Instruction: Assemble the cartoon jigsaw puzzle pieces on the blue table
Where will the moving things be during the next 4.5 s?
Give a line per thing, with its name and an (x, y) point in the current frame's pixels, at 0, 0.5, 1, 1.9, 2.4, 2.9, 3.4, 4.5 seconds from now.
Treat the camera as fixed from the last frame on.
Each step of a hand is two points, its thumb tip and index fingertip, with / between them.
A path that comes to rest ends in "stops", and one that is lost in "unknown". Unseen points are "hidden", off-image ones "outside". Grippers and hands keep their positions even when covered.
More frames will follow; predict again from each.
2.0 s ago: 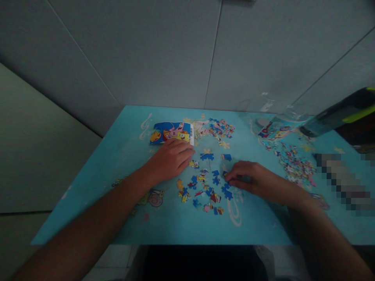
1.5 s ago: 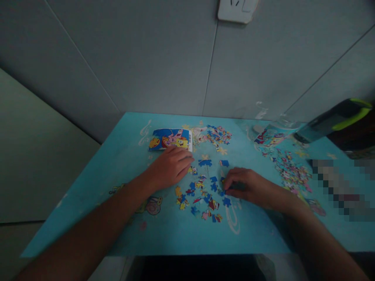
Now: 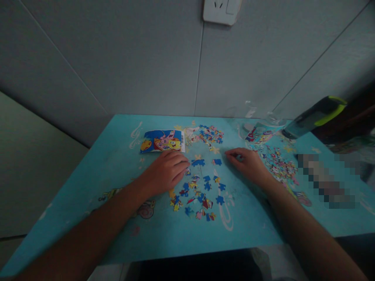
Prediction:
blue edge puzzle piece: (222, 187) (220, 183) (218, 181) (195, 177) (191, 180) (182, 160) (173, 157) (162, 181)
left hand: (186, 170)/(191, 167) (183, 168)/(189, 164) (187, 170)/(192, 167) (202, 183)/(205, 177) (204, 189)/(203, 180) (188, 166)/(187, 159) (181, 160)/(180, 154) (176, 183)/(180, 178)
right hand: (229, 157)/(225, 155) (226, 191)/(219, 186) (224, 187)/(221, 182) (208, 175)/(207, 159) (205, 178)/(202, 164) (214, 169)/(209, 167) (217, 172)/(211, 172) (213, 178)/(207, 174)

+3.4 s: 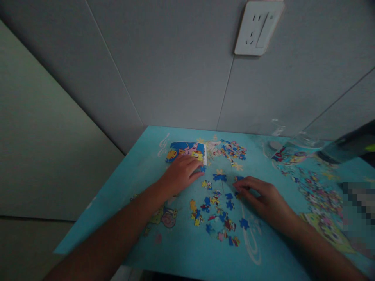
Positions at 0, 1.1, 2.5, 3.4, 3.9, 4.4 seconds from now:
blue edge puzzle piece: (201, 169) (192, 191) hidden hidden (212, 179) hidden
left hand: (204, 173)/(202, 167) (198, 195)/(202, 191) (216, 188)/(217, 174) (211, 177)/(220, 176) (210, 178)/(213, 176) (209, 174)/(213, 172)
right hand: (241, 191)/(234, 189) (236, 197)/(229, 191) (228, 183)/(226, 183) (220, 178)/(218, 173) (216, 183)/(213, 178) (225, 178)/(220, 177)

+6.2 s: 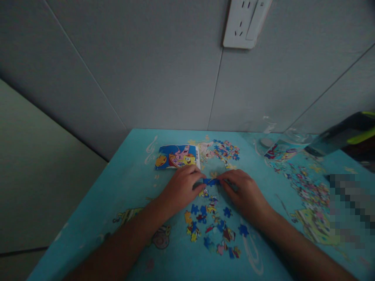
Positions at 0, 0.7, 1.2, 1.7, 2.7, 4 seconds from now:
small blue puzzle piece: (227, 212) (227, 212) (227, 212) (227, 212) (225, 210) (223, 181)
left hand: (206, 186)/(206, 180) (209, 194)/(212, 186) stops
right hand: (223, 182)/(217, 181) (238, 171)/(232, 169) (238, 172)/(233, 169) (235, 201)/(229, 200) (229, 211)/(227, 212) (229, 180)/(225, 179)

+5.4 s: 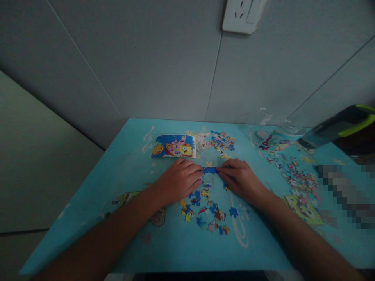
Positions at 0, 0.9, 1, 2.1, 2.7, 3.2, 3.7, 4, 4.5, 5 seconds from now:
right hand: (221, 174)/(215, 172) (217, 191)/(211, 191) (217, 191)/(210, 190) (216, 212)/(214, 213) (216, 213)/(210, 206) (216, 211)/(213, 207) (216, 210)/(215, 209) (217, 205)/(213, 208) (215, 207)/(210, 206) (215, 209)/(214, 207)

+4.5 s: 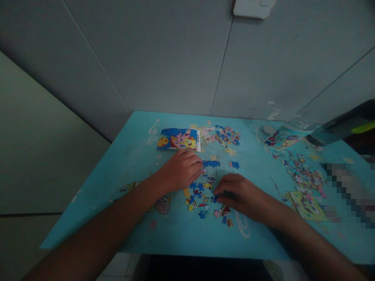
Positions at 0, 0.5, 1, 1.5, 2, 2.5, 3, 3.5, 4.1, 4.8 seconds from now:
small blue puzzle piece: (215, 198) (216, 198) (216, 193) (222, 175) (225, 169) (224, 164) (226, 164) (230, 168) (229, 168) (233, 160)
left hand: (204, 172)/(204, 169) (204, 172)/(204, 169) (203, 171)/(204, 169) (196, 160)/(200, 158) (198, 164)/(200, 163) stops
right hand: (218, 199)/(214, 198) (218, 201)/(217, 199) (220, 195)/(216, 196) (227, 177)/(222, 176) (232, 170)/(226, 169) (232, 164)/(227, 160) (232, 164)/(227, 160) (235, 162)/(230, 159) (233, 171)/(228, 169) (234, 161)/(234, 160)

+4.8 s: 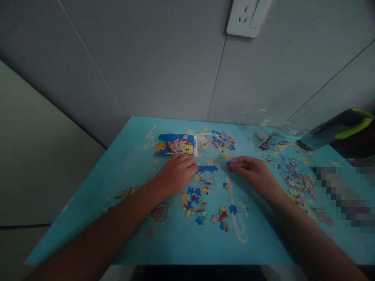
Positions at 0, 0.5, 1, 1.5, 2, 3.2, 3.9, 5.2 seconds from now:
small blue puzzle piece: (229, 165) (230, 165) (225, 166) (220, 167) stops
right hand: (230, 166)/(230, 165) (232, 164)/(228, 160) (228, 166)/(225, 162) (223, 168)/(220, 165) (222, 171)/(217, 170) (231, 170)/(228, 167) (229, 170)/(225, 167) (234, 172)/(227, 170)

